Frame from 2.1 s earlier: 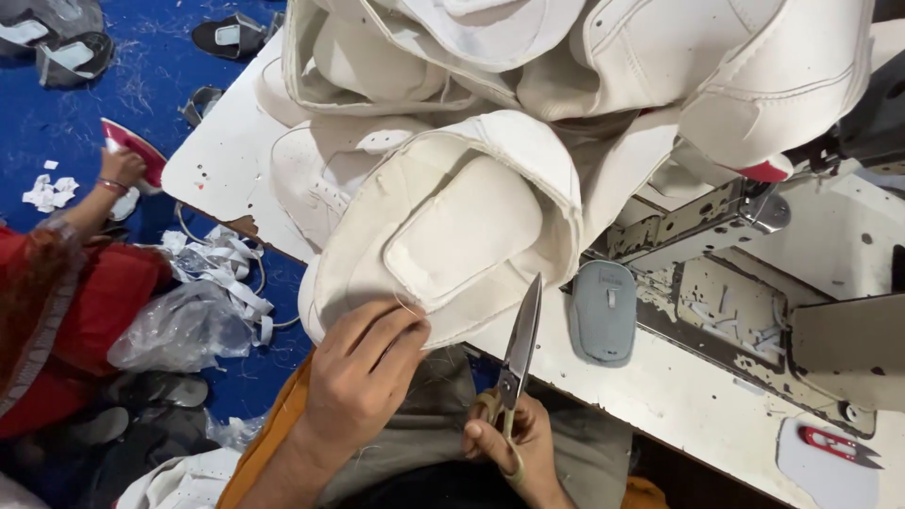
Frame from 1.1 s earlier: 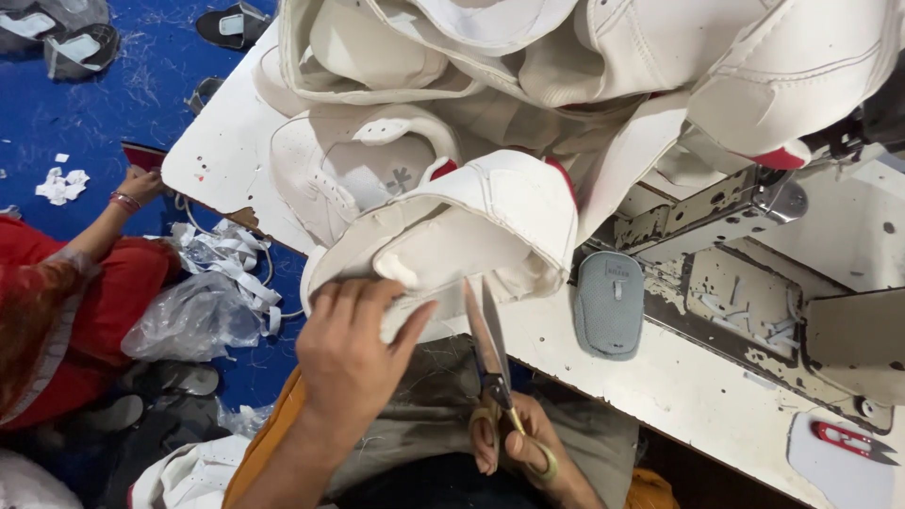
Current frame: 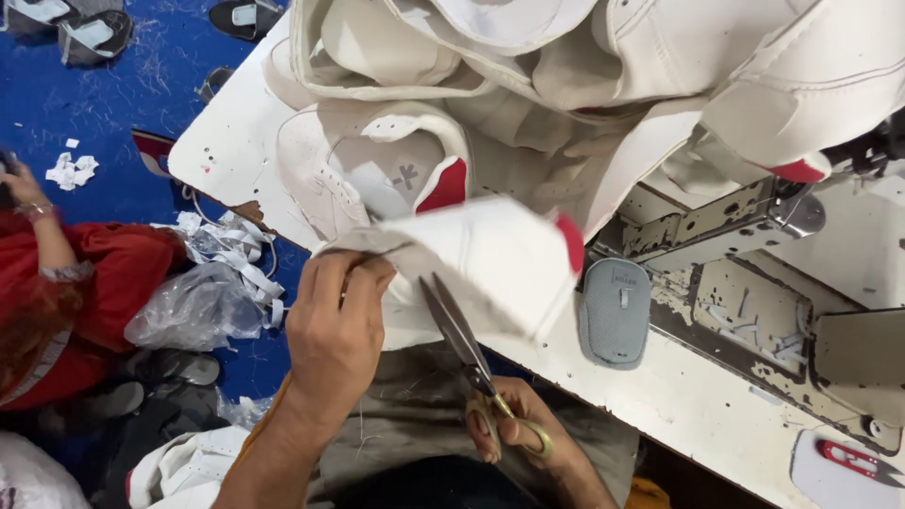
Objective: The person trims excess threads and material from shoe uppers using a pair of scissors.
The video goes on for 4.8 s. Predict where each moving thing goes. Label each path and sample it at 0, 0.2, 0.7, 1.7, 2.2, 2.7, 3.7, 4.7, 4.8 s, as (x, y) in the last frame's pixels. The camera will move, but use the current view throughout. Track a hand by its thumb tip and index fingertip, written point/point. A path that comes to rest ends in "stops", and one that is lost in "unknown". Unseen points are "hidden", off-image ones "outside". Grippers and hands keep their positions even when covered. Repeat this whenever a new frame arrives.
large scissors with brass handles: (478, 376) (467, 387) (437, 390) (502, 441) (656, 447) (627, 424) (752, 458) (606, 463) (609, 469)
white shoe upper with red heel patch: (452, 269) (429, 312) (427, 316) (432, 364) (545, 349) (550, 352) (568, 357) (582, 348) (584, 348)
grey shoe tongue piece: (615, 312) (615, 312) (615, 312) (615, 312) (615, 312) (615, 312) (797, 348) (774, 343) (774, 343)
left hand: (385, 275)/(382, 265) (378, 280)/(375, 273) (377, 290)/(376, 281) (368, 316)/(351, 291) (478, 437)/(500, 432) (489, 406)/(458, 318) (508, 372)/(508, 331) (522, 378)/(520, 350) (523, 380)/(520, 345)
right hand: (518, 430)/(488, 430) (505, 432)/(475, 431) (471, 435)/(444, 444) (457, 489)/(479, 469) (606, 442)/(593, 447) (578, 430)/(579, 427) (725, 487)/(691, 496) outside outside

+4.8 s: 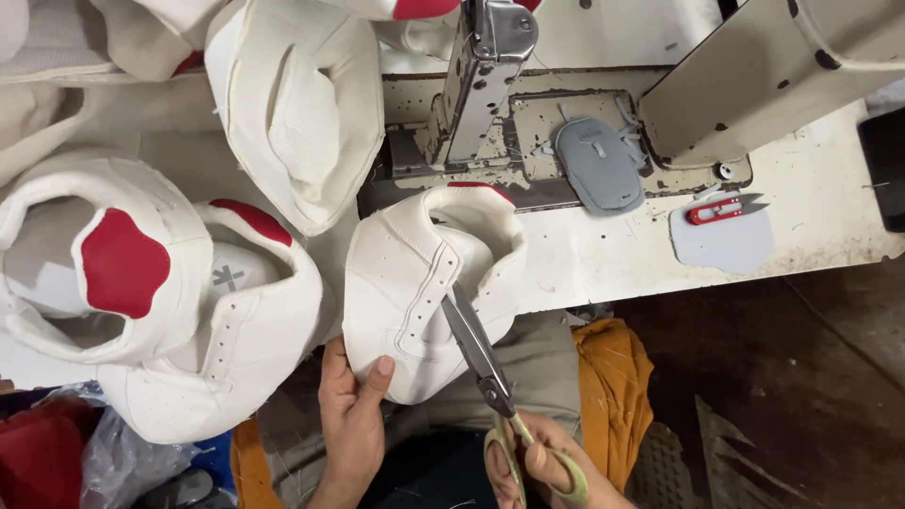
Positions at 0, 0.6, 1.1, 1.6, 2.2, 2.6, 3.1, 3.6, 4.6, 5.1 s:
large scissors with brass handles: (493, 392) (500, 392) (505, 387) (546, 367) (451, 336) (446, 335) (434, 345) (365, 414) (275, 425) (254, 405)
white shoe upper with red heel patch: (431, 290) (430, 289) (428, 290) (381, 329) outside hidden hidden hidden hidden hidden
white shoe upper with red heel patch: (96, 263) (96, 263) (96, 263) (96, 263) (96, 263) (96, 263) (17, 261) (156, 258) (109, 230) (73, 286)
white shoe upper with red heel patch: (223, 339) (223, 339) (223, 339) (223, 339) (223, 339) (223, 339) (58, 384) (75, 421) stops
left hand: (386, 361)/(372, 326) (386, 361)/(377, 331) (384, 364)/(374, 332) (325, 436)/(315, 402) outside (213, 459)/(109, 427) outside (118, 375)/(43, 331) outside outside
right hand: (551, 441)/(511, 467) (557, 435)/(521, 469) (515, 440)/(514, 458) (492, 389)/(520, 386) (424, 370)/(432, 376) (431, 385)/(436, 383) (423, 393)/(429, 389) (412, 448)/(396, 456) (331, 428)/(304, 483) (258, 414)/(284, 439)

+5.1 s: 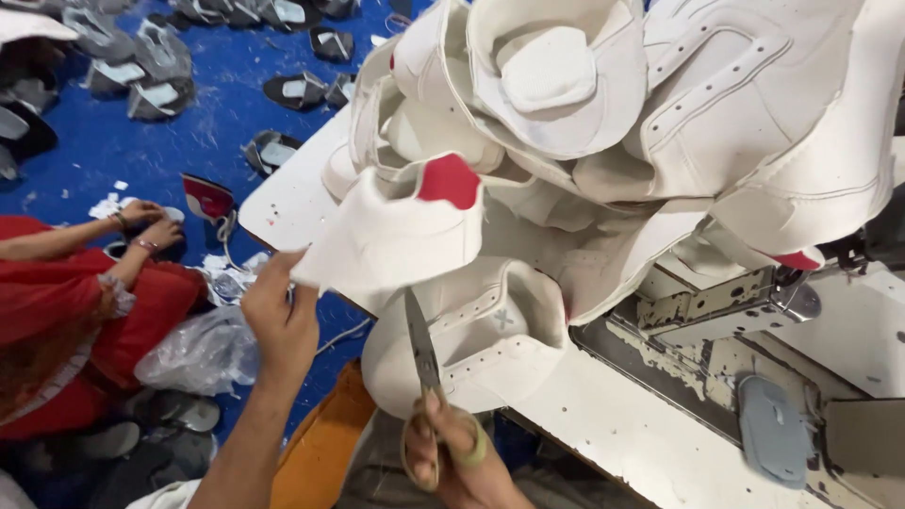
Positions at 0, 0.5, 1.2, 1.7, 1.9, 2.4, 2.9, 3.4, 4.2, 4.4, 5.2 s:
large scissors with brass handles: (431, 389) (529, 434) (438, 275) (495, 306) (453, 318) (399, 278) (457, 391) outside (526, 458) (518, 460) (511, 446)
white shoe upper with red heel patch: (393, 233) (366, 328) (371, 321) (359, 301) (312, 217) (276, 221) (284, 320) (481, 317) (480, 295) stops
left hand: (312, 268)/(308, 251) (277, 315)/(305, 301) (292, 317)/(307, 298) (310, 290)/(297, 267) (258, 244)/(270, 242) (273, 275)/(278, 278) (234, 339)/(229, 317) (436, 284)/(409, 305) (471, 352)/(462, 337) (465, 334)/(456, 331) (441, 322)/(432, 312)
right hand: (435, 398)/(429, 430) (509, 482)/(515, 471) (427, 312)/(477, 315) (519, 318)/(514, 368) (480, 314)/(463, 372) (396, 291)/(404, 335) (437, 457)/(448, 449) outside (553, 508)/outside (552, 507)/outside (536, 494)/outside

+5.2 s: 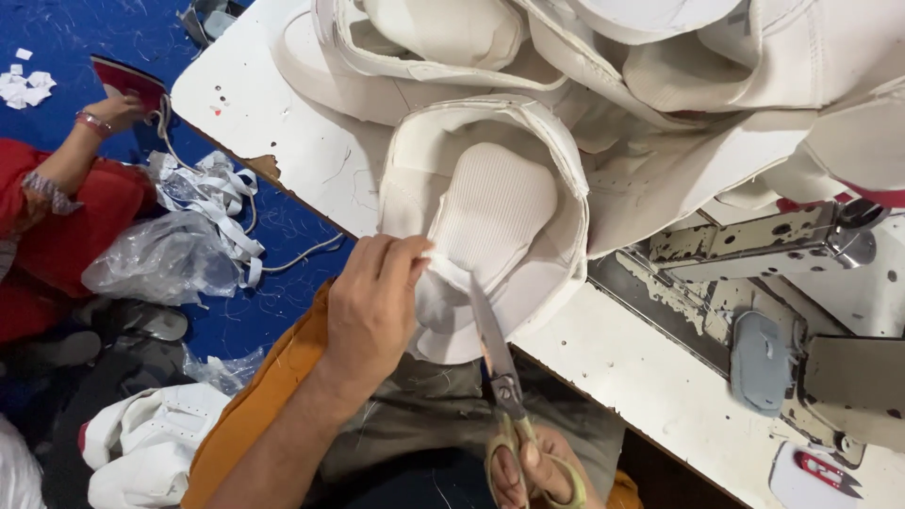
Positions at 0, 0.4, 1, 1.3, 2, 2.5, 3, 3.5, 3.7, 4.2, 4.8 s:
large scissors with brass handles: (506, 392) (485, 368) (546, 455) (550, 430) (534, 424) (549, 449) (530, 428) (526, 427) (520, 415) (554, 407) (599, 450)
white shoe upper with red heel patch: (481, 226) (480, 227) (527, 231) (548, 209) (522, 291) (532, 290) (532, 287) (535, 289) (533, 291) (517, 296) (525, 265)
left hand: (433, 260)/(422, 249) (435, 257)/(427, 257) (409, 326)/(400, 326) (431, 323)/(423, 315) (481, 412)/(498, 390) (504, 351)/(509, 319) (502, 324)/(496, 319) (475, 305)/(474, 292) (468, 304)/(465, 299) (450, 362)/(429, 324) (469, 374)/(493, 341)
right hand: (533, 445)/(518, 476) (519, 410)/(497, 451) outside/(507, 504) (514, 462)/(515, 465) (503, 460)/(514, 455) (598, 499)/(536, 498) (593, 464)/(525, 469) (593, 469)/(532, 487) (582, 453)/(520, 464) (611, 472)/(535, 455) (596, 500)/(557, 488)

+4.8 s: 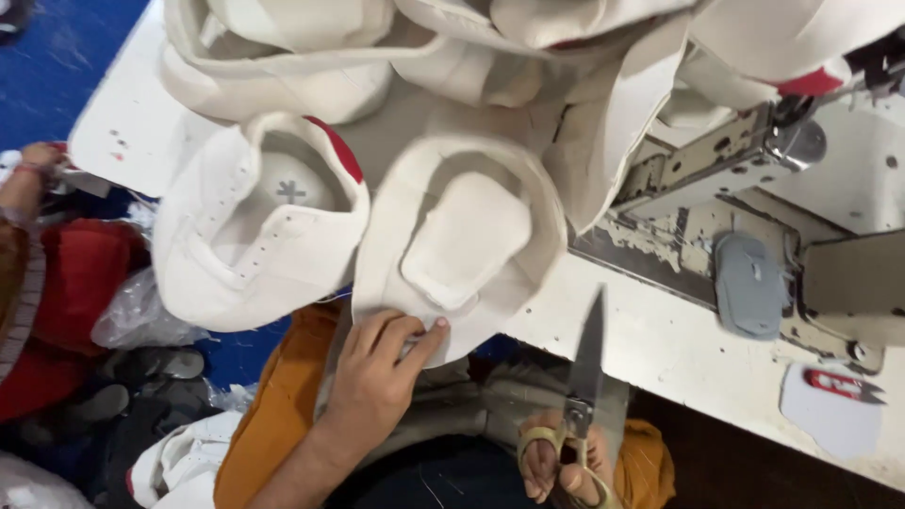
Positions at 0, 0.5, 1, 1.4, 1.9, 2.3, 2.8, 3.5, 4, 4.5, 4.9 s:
large scissors with brass handles: (578, 414) (517, 406) (531, 391) (534, 389) (579, 389) (536, 364) (531, 370) (481, 383) (470, 388) (450, 369) (450, 367)
white shoe upper with red heel patch: (460, 243) (463, 252) (468, 256) (465, 264) (454, 230) outside hidden hidden hidden hidden hidden
white shoe upper with red heel patch: (260, 222) (260, 222) (260, 222) (260, 222) (260, 222) (260, 222) (271, 241) (399, 238) (404, 230) stops
left hand: (425, 364)/(438, 327) (396, 335)/(358, 302) (441, 274)/(433, 230) (396, 339)/(382, 306) (379, 330)/(364, 306) outside (176, 319)/(163, 286) (365, 300)/(364, 261) (381, 266)/(372, 261) (367, 257)/(357, 257) (341, 243)/(332, 243)
right hand: (577, 466)/(544, 460) (577, 439)/(506, 448) (565, 446)/(506, 423) (547, 444)/(510, 445) (534, 426)/(540, 395) (519, 410)/(511, 406) (515, 422)/(507, 416) (484, 436)/(481, 446) (528, 424)/(481, 445) (503, 383)/(470, 439) (505, 380)/(453, 412)

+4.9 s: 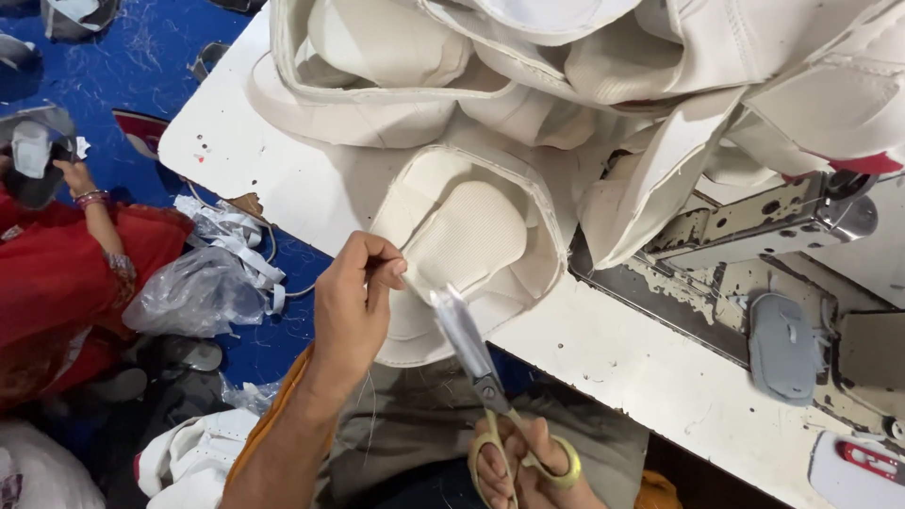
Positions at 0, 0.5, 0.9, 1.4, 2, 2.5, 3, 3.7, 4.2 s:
large scissors with brass handles: (489, 393) (528, 409) (546, 434) (572, 446) (493, 388) (505, 393) (484, 369) (525, 416) (524, 428)
white shoe upper with red heel patch: (464, 252) (464, 257) (497, 292) (481, 245) (485, 240) (481, 250) (479, 255) (476, 258) (480, 268)
left hand: (399, 259)/(391, 258) (329, 252)/(275, 224) (402, 360)/(411, 352) (445, 349)/(424, 305) (454, 278)/(440, 278) (435, 258)/(433, 230) (386, 287)/(357, 260) (401, 340)/(383, 300) (395, 355)/(378, 309)
right hand: (546, 414)/(487, 438) (575, 461)/(523, 477) (539, 490)/(505, 478) (527, 487)/(535, 477) (538, 441)/(498, 465) (564, 432)/(506, 461) (508, 406)/(494, 438) (548, 473)/(510, 460) (581, 466)/(501, 457)

